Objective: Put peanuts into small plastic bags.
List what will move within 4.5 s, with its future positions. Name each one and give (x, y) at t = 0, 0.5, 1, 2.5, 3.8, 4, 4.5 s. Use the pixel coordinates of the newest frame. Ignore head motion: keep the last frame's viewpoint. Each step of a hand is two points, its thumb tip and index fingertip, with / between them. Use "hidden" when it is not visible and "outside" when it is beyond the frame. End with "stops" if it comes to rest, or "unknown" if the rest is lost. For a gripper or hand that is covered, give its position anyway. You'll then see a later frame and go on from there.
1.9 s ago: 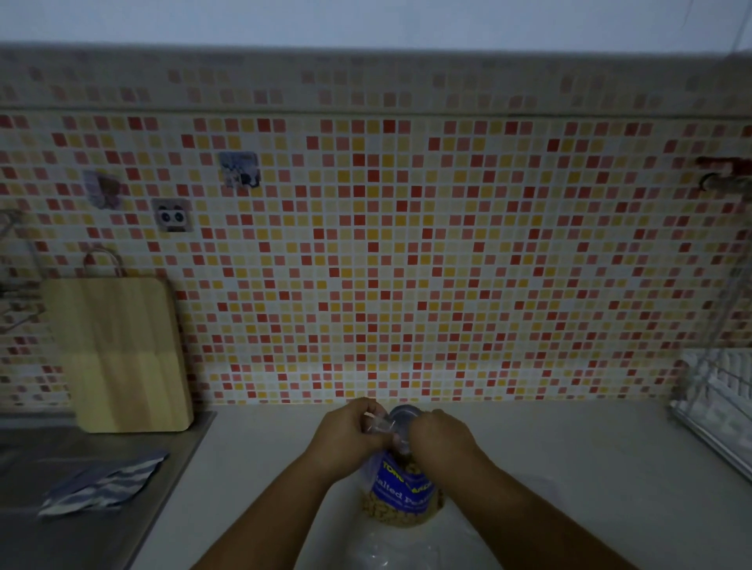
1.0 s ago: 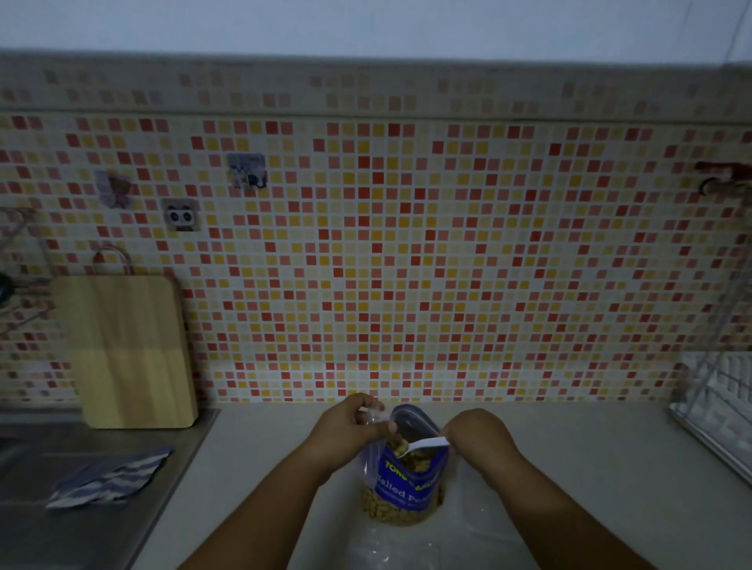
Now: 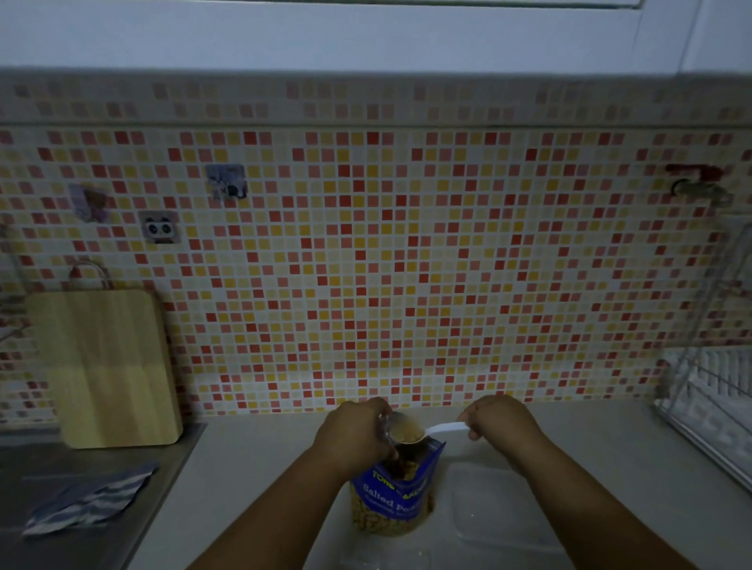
white plastic spoon: (432, 430) (419, 423) (411, 363) (414, 445) (392, 387) (419, 380) (418, 412)
small clear plastic bag: (387, 431) (394, 434) (370, 419) (345, 436) (379, 418) (362, 422) (369, 468)
left hand: (398, 454)/(388, 411) (409, 449)/(401, 414) (388, 399)/(378, 384) (366, 404)/(357, 395) (402, 403)/(391, 390) (377, 389)/(369, 378) (387, 439)/(380, 421)
right hand: (475, 431)/(464, 420) (448, 412)/(442, 410) (454, 371)/(437, 367) (451, 452)/(451, 442) (419, 380)/(419, 386) (444, 370)/(439, 370) (375, 491)/(381, 464)

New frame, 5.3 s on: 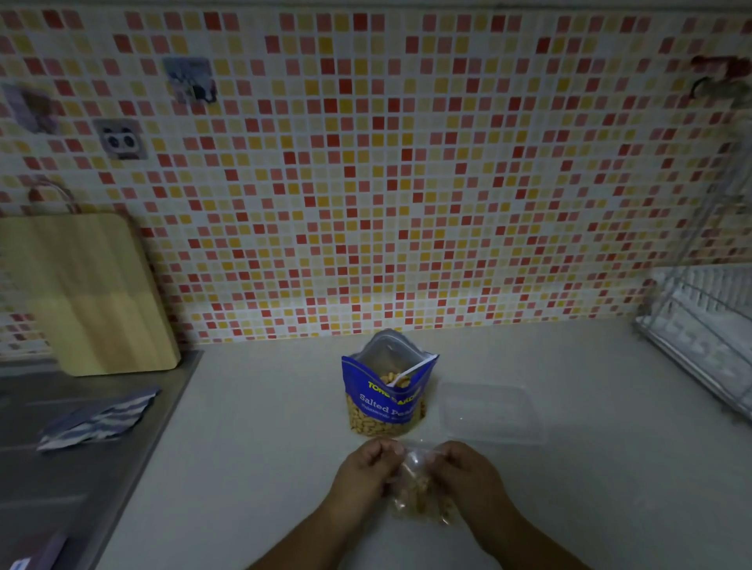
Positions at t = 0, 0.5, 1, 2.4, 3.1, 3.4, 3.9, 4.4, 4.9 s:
white plastic spoon: (411, 369) (411, 369) (411, 369) (411, 369) (411, 369) (396, 377) (397, 375) (391, 364) (391, 366)
small clear plastic bag: (416, 479) (445, 492) (412, 492) hidden hidden hidden hidden hidden hidden
small clear plastic bag: hidden (365, 472) (345, 469) (389, 341) (364, 343) (360, 347) (355, 351) (352, 354) (347, 364)
left hand: (401, 453)/(405, 459) (357, 476)/(345, 457) (337, 487)/(333, 480) (406, 367)/(390, 314) (384, 355)/(376, 322) (382, 361)/(377, 322) (375, 361)/(374, 335) (371, 354)/(364, 330) (369, 357)/(362, 334)
right hand: (424, 463)/(429, 474) (459, 462)/(465, 479) (425, 460)/(423, 465) (407, 334)/(398, 314) (398, 316)/(391, 315) (407, 361)/(407, 347) (410, 361)/(409, 337) (404, 357)/(407, 343) (391, 361)/(394, 362)

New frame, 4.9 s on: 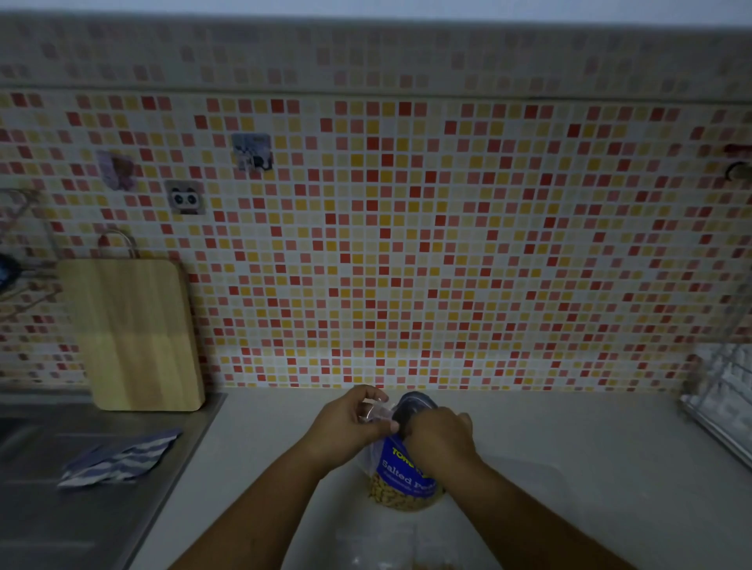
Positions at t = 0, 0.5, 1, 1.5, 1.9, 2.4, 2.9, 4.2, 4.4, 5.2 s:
white plastic spoon: (416, 433) (416, 434) (439, 423) (454, 404) (442, 408) (455, 358) hidden (452, 409) (451, 407) (433, 410)
small clear plastic bag: (372, 428) (372, 430) (373, 407) (405, 410) (425, 414) (389, 397) (382, 410) (394, 409) (405, 410) (376, 406)
left hand: (395, 422)/(388, 397) (397, 425)/(388, 399) (391, 415)/(381, 386) (413, 430)/(410, 387) (431, 433)/(426, 394) (404, 381)/(400, 364) (400, 403)/(398, 389) (405, 429)/(401, 397) (411, 428)/(410, 400) (391, 384)/(381, 372)
right hand: (416, 427)/(418, 427) (434, 430)/(438, 440) (482, 435)/(475, 430) (502, 405)/(495, 398) (472, 400)/(461, 392) (485, 342)/(471, 342) (422, 434)/(429, 424) (493, 416)/(486, 410) (493, 415)/(488, 403) (453, 404)/(451, 407)

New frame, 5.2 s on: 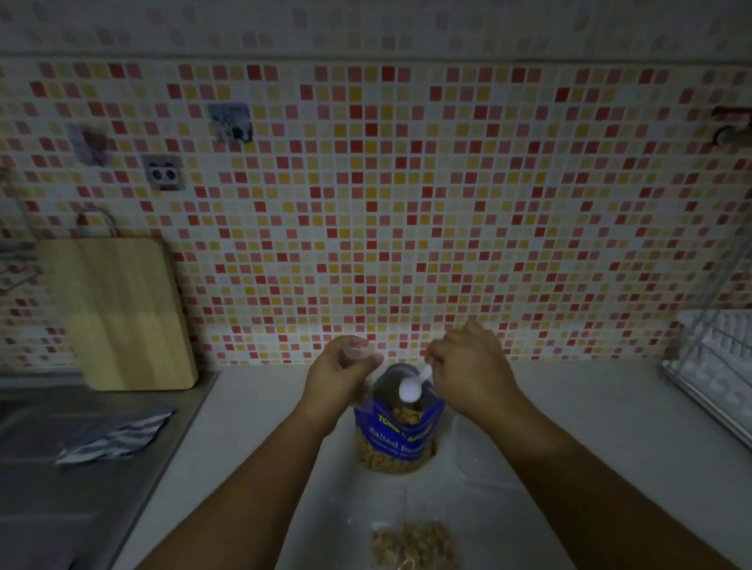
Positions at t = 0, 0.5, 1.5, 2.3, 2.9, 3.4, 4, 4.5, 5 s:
white plastic spoon: (419, 378) (431, 406) (431, 406) (431, 406) (431, 406) (431, 406) (416, 408) (406, 410) (402, 412)
small clear plastic bag: (361, 374) (379, 469) (411, 535) (398, 541) stops
small clear plastic bag: hidden hidden (347, 513) (363, 490) (385, 455) (398, 449) (369, 393) (367, 397) (363, 403)
left hand: (378, 355)/(368, 344) (409, 453)/(397, 444) (343, 508)/(342, 502) (331, 485)/(339, 475) (392, 461)/(376, 462) (428, 473)/(410, 397) (393, 388)/(381, 368) (386, 380)/(378, 378) (381, 380)/(377, 379)
right hand: (439, 372)/(437, 375) (376, 496)/(383, 466) (418, 530)/(420, 540) (389, 486)/(395, 475) (394, 434)/(388, 437) (410, 440)/(405, 430) (413, 393)/(422, 383) (413, 390)/(412, 383) (401, 415)/(411, 384)

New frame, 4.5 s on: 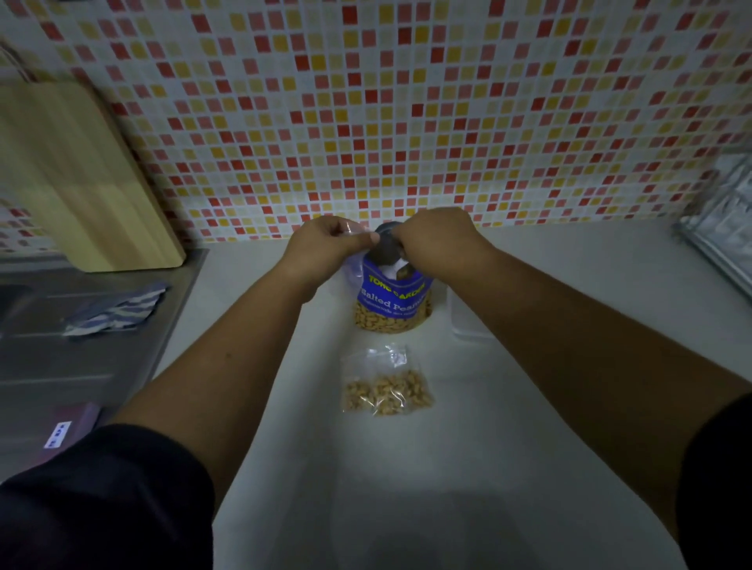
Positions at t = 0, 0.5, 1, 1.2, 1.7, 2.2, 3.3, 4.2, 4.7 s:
white plastic spoon: (397, 266) (393, 269) (390, 272) (394, 260) (423, 241) (428, 233) hidden (415, 250) (430, 226)
small clear plastic bag: (354, 254) (350, 261) (350, 263) (348, 262) (359, 238) (386, 237) (350, 254) (339, 241) (367, 237)
left hand: (375, 235)/(366, 234) (369, 235)/(365, 236) (366, 240)/(362, 242) (364, 238)/(361, 242) (374, 253)/(363, 215) (397, 255)/(388, 221) (374, 234)/(370, 231) (366, 222)/(359, 210) (382, 249)/(369, 213)
right hand: (405, 246)/(405, 240) (393, 274)/(405, 244) (395, 262)/(407, 257) (425, 249)/(428, 254) (457, 235)/(455, 241) (466, 233)/(466, 235) (388, 268)/(393, 249) (443, 260)/(440, 260) (474, 223)/(470, 209)

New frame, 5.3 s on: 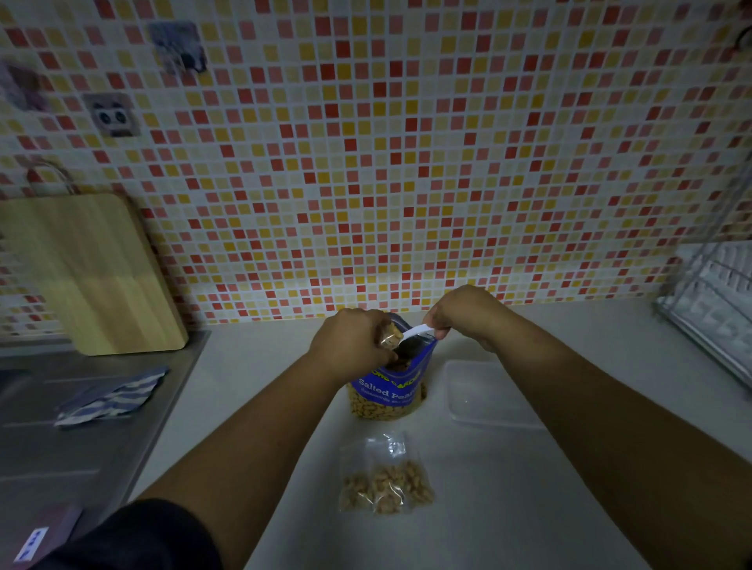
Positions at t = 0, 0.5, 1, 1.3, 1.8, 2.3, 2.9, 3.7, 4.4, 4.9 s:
white plastic spoon: (410, 334) (408, 324) (406, 304) (388, 280) hidden hidden hidden hidden hidden hidden
small clear plastic bag: (387, 336) (386, 333) (393, 314) (376, 320) (354, 314) (369, 323) (379, 330) (384, 342) (378, 336) (379, 337)
left hand: (399, 355)/(392, 321) (401, 350)/(394, 318) (415, 318)/(403, 297) (399, 293)/(385, 279) (370, 291)/(359, 278) (363, 277)/(365, 276) (359, 293)/(368, 296) (370, 307)/(381, 309) (361, 302)/(373, 311) (360, 304)/(369, 310)
right hand: (442, 334)/(432, 328) (437, 320)/(430, 320) (414, 283)/(408, 289) (430, 265)/(417, 266) (401, 346)/(404, 336) (373, 310)/(368, 312) (401, 291)/(394, 297) (387, 305)/(380, 311) (395, 303)/(391, 309) (393, 304)/(393, 311)

